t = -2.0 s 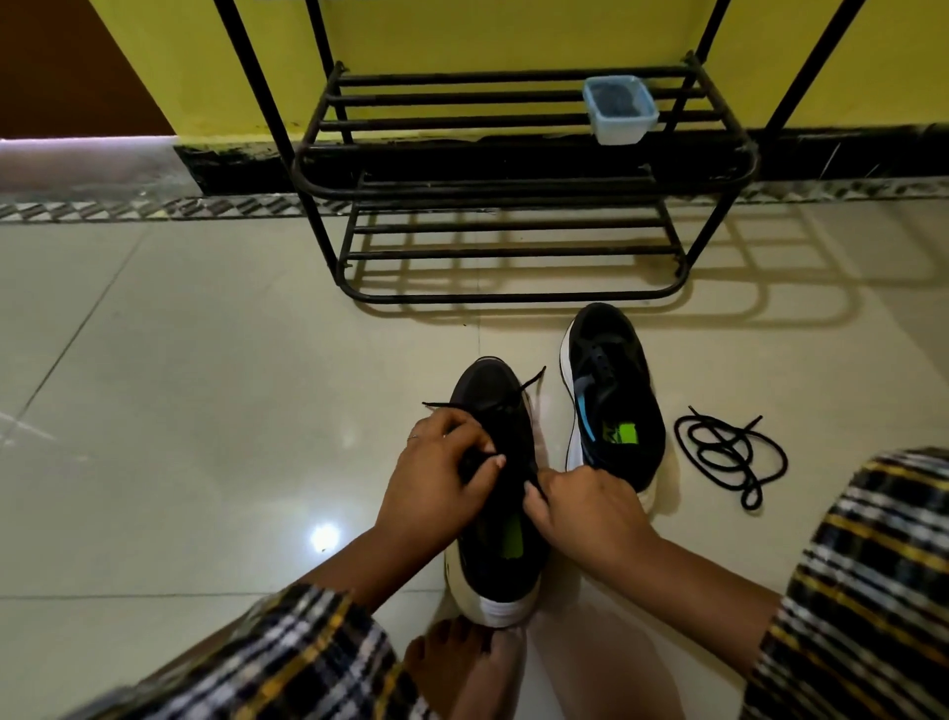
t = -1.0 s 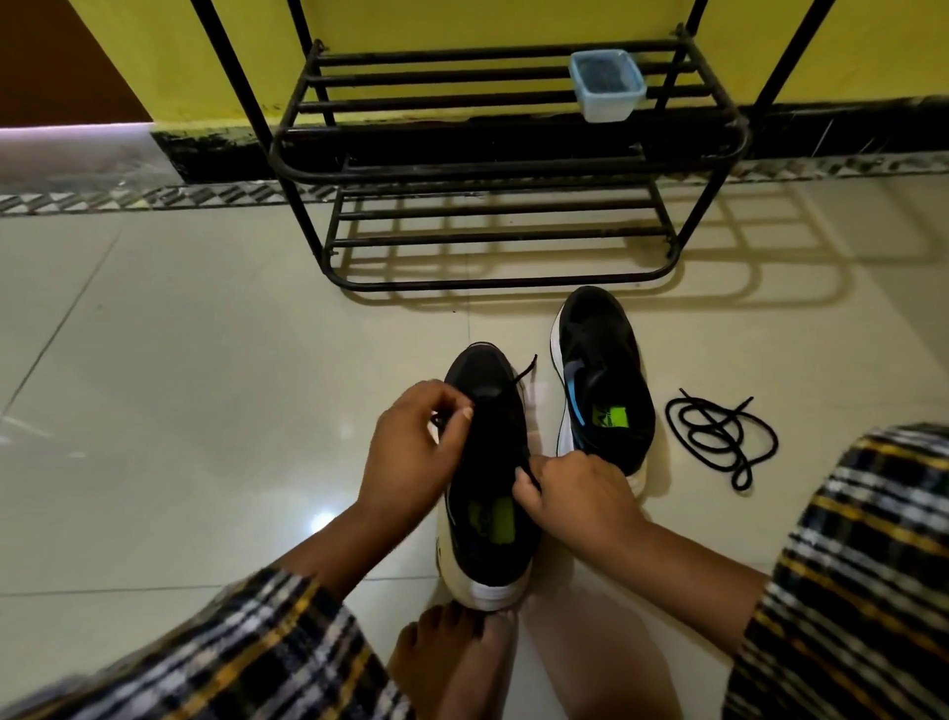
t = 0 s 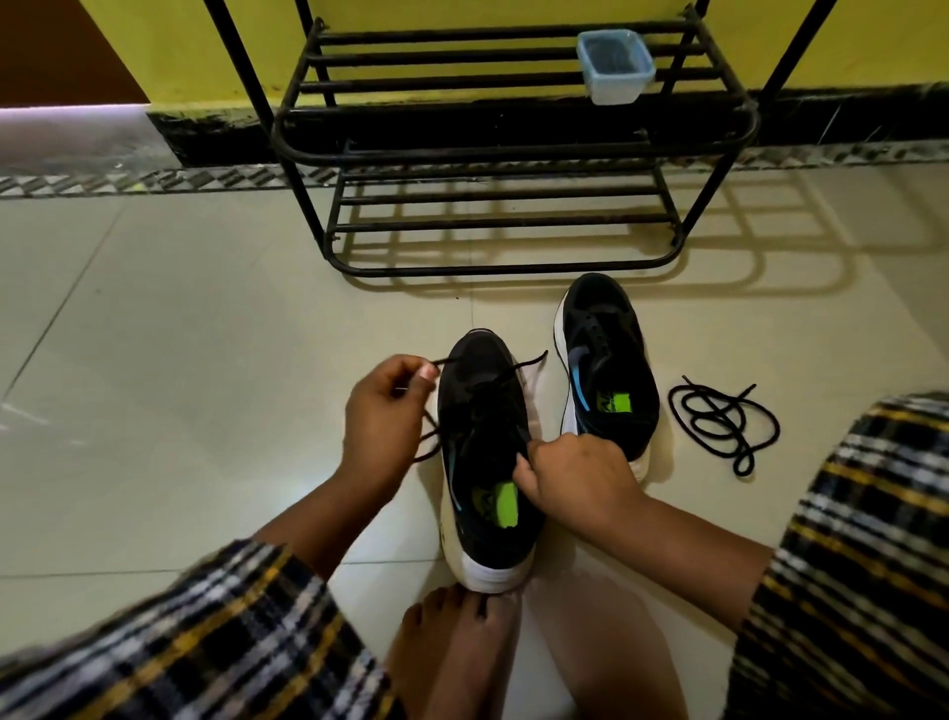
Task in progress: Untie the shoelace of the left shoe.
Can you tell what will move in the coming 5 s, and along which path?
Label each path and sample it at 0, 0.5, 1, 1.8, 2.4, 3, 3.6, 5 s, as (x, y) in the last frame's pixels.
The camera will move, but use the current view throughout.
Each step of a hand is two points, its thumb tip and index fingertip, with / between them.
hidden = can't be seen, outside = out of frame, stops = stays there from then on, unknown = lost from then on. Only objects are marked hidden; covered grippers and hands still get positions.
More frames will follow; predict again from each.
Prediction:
black shoelace: (467, 389) (477, 405) (477, 412) (478, 420) (503, 413) (488, 415) (488, 413) (432, 407)
left hand: (429, 367)/(441, 374) (466, 432)/(446, 409) (453, 431)/(455, 406) (466, 449)/(447, 396) (454, 440)/(461, 408) (462, 433)/(466, 406) (471, 449)/(491, 413) (382, 345)/(381, 347)
right hand: (522, 483)/(552, 483) (521, 460)/(506, 404) (504, 487)/(484, 468) (492, 437)/(482, 434) (579, 314)/(592, 316) (488, 440)/(531, 462) (529, 433)/(561, 467) (522, 433)/(544, 448)

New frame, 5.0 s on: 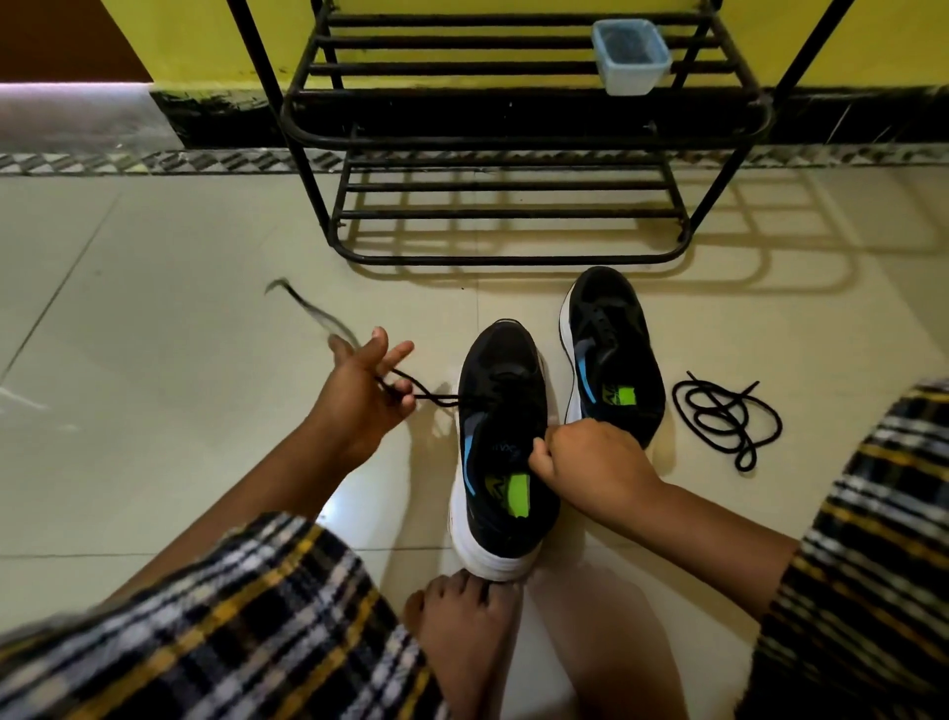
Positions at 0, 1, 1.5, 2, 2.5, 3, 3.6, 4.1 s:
black shoelace: (437, 396) (472, 401) (478, 406) (522, 397) (497, 396) (497, 396) (493, 395) (480, 395)
left hand: (390, 332)/(387, 335) (472, 417)/(485, 395) (472, 428)/(480, 398) (468, 436)/(482, 399) (461, 436)/(483, 381) (469, 427)/(481, 387) (484, 436)/(500, 383) (479, 420)/(470, 409)
right hand: (529, 424)/(550, 439) (546, 460)/(521, 405) (512, 509)/(506, 505) (586, 259)/(588, 287) (549, 388)/(557, 347) (559, 475)/(540, 438) (584, 524)/(557, 483) (531, 520)/(521, 448)

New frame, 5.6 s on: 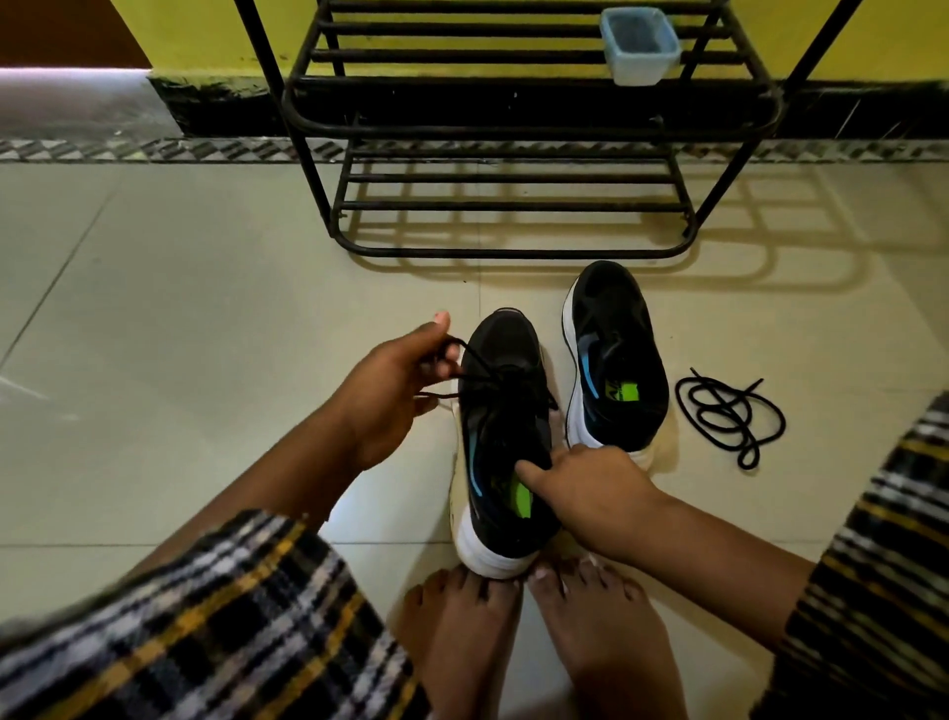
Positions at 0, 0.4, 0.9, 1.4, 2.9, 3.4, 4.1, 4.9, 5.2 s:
black shoelace: (474, 380) (454, 377) (443, 393) (427, 383) (465, 382) (469, 385) (526, 371) (528, 376) (514, 377)
left hand: (452, 317)/(456, 360) (417, 348)/(396, 329) (391, 406)/(396, 424) (338, 359)/(339, 337) (477, 419)/(480, 382) (482, 417)/(481, 396) stops
right hand: (551, 472)/(510, 442) (549, 483)/(519, 453) (538, 474)/(517, 448) (537, 468)/(513, 448) (527, 428)/(512, 409) (508, 461)/(496, 448) (611, 292)/(615, 314) (551, 362)/(578, 352) (501, 441)/(506, 415)

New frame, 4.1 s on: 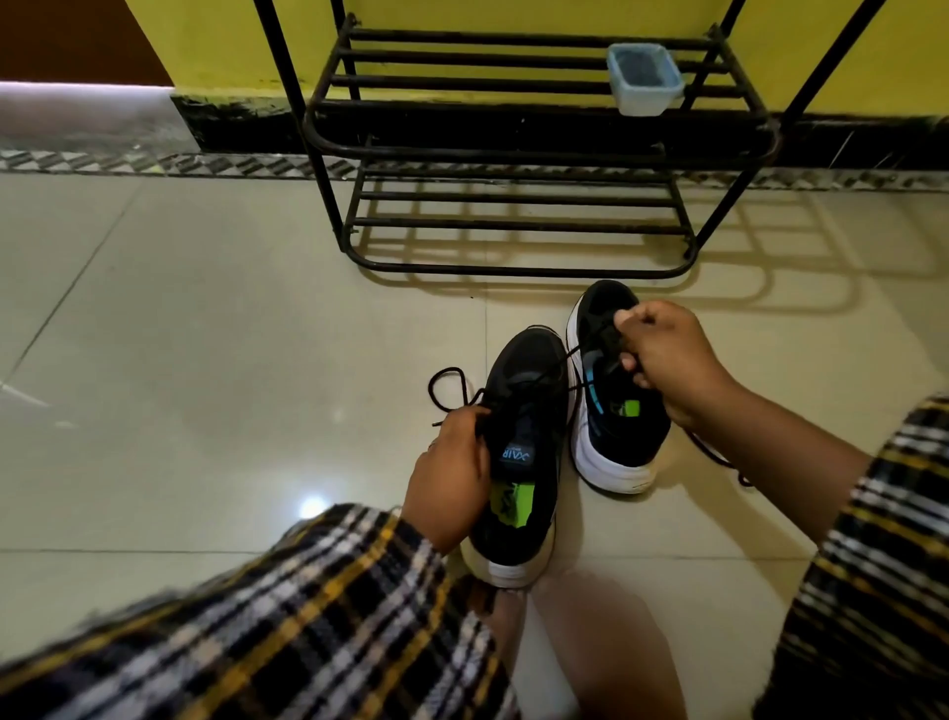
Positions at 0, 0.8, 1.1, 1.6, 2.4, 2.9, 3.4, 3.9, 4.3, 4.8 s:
black shoelace: (534, 384) (536, 389) (522, 390) (533, 376) (522, 385) (517, 387) (517, 387) (517, 387) (512, 391) (515, 396)
left hand: (482, 431)/(489, 412) (490, 429)/(495, 412) (489, 432)/(494, 413) (487, 430)/(492, 411) (482, 430)/(482, 403) (472, 439)/(480, 400) (481, 444)/(485, 393) (499, 447)/(504, 417) (502, 407)/(509, 419) (536, 456)/(532, 401)
right hand: (617, 310)/(621, 331) (559, 376)/(585, 368) (509, 452)/(513, 427) (574, 317)/(544, 315) (541, 424)/(534, 411) (559, 448)/(529, 373) (551, 455)/(505, 430) (534, 467)/(521, 442) (526, 484)/(536, 487) (529, 518)/(535, 534)

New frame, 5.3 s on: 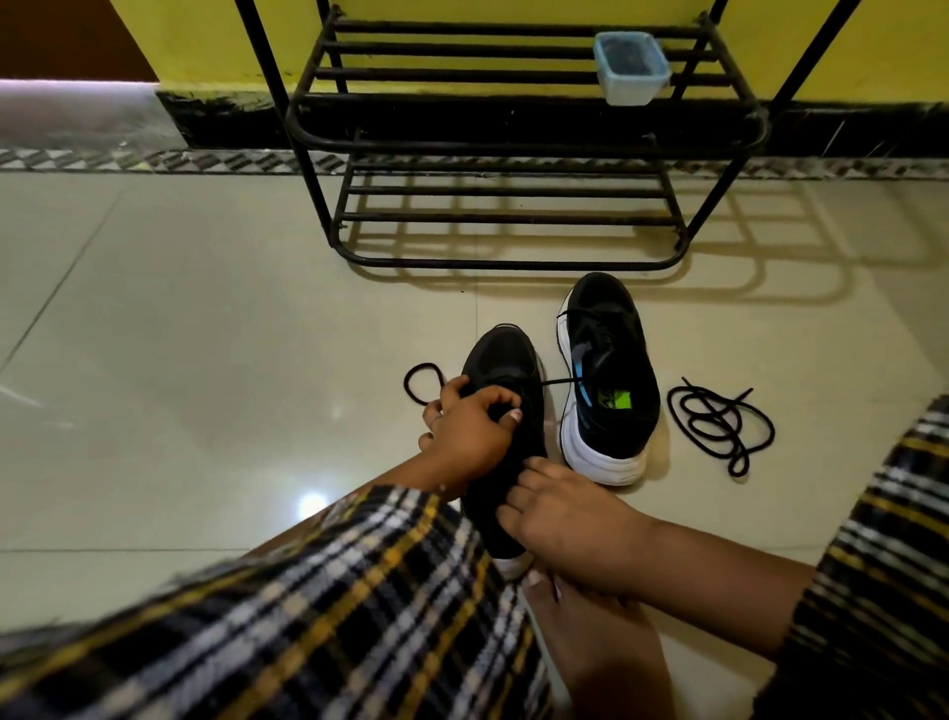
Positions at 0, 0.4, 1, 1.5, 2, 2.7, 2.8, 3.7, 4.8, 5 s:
black shoelace: (500, 387) (497, 385) (466, 364) (475, 393) (451, 396) (455, 393) (455, 393) (466, 393) (548, 337) (543, 355)
left hand: (516, 407)/(521, 402) (507, 379)/(515, 395) (370, 282)/(374, 273) (467, 398)/(460, 404) (447, 392)/(423, 400) (475, 426)/(480, 400) (484, 428)/(485, 403) (480, 430)/(485, 403) (477, 440)/(477, 398) (477, 442)/(480, 404)
right hand: (522, 527)/(523, 538) (535, 573)/(524, 557) (536, 537)/(506, 510) (538, 541)/(514, 512) (551, 570)/(523, 530) (504, 524)/(478, 458) (502, 527)/(472, 452) (511, 464)/(491, 421) (649, 218)/(676, 199) (603, 307)/(602, 281)

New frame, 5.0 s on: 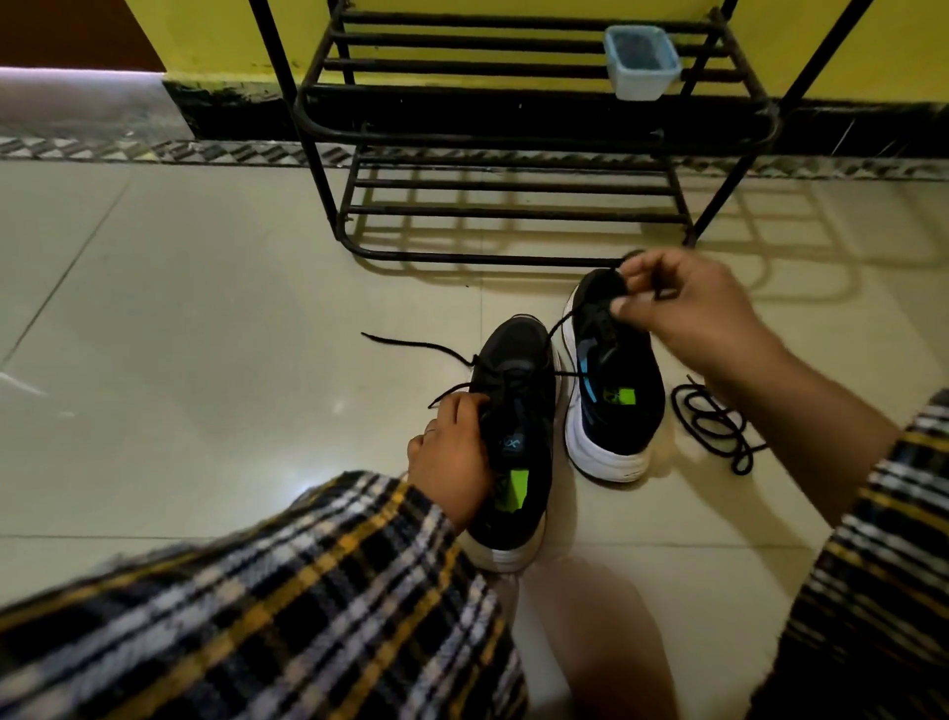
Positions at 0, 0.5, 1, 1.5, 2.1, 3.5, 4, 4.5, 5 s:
black shoelace: (549, 349) (538, 355) (553, 364) (579, 351) (550, 363) (568, 352) (553, 348) (551, 351) (549, 337)
right hand: (609, 302)/(609, 276) (507, 424)/(508, 392) (506, 443)/(503, 416) (594, 226)/(579, 217) (506, 410)/(502, 386) (620, 295)/(622, 291) (513, 434)/(508, 384) (488, 446)/(511, 391) (534, 355)/(504, 376)

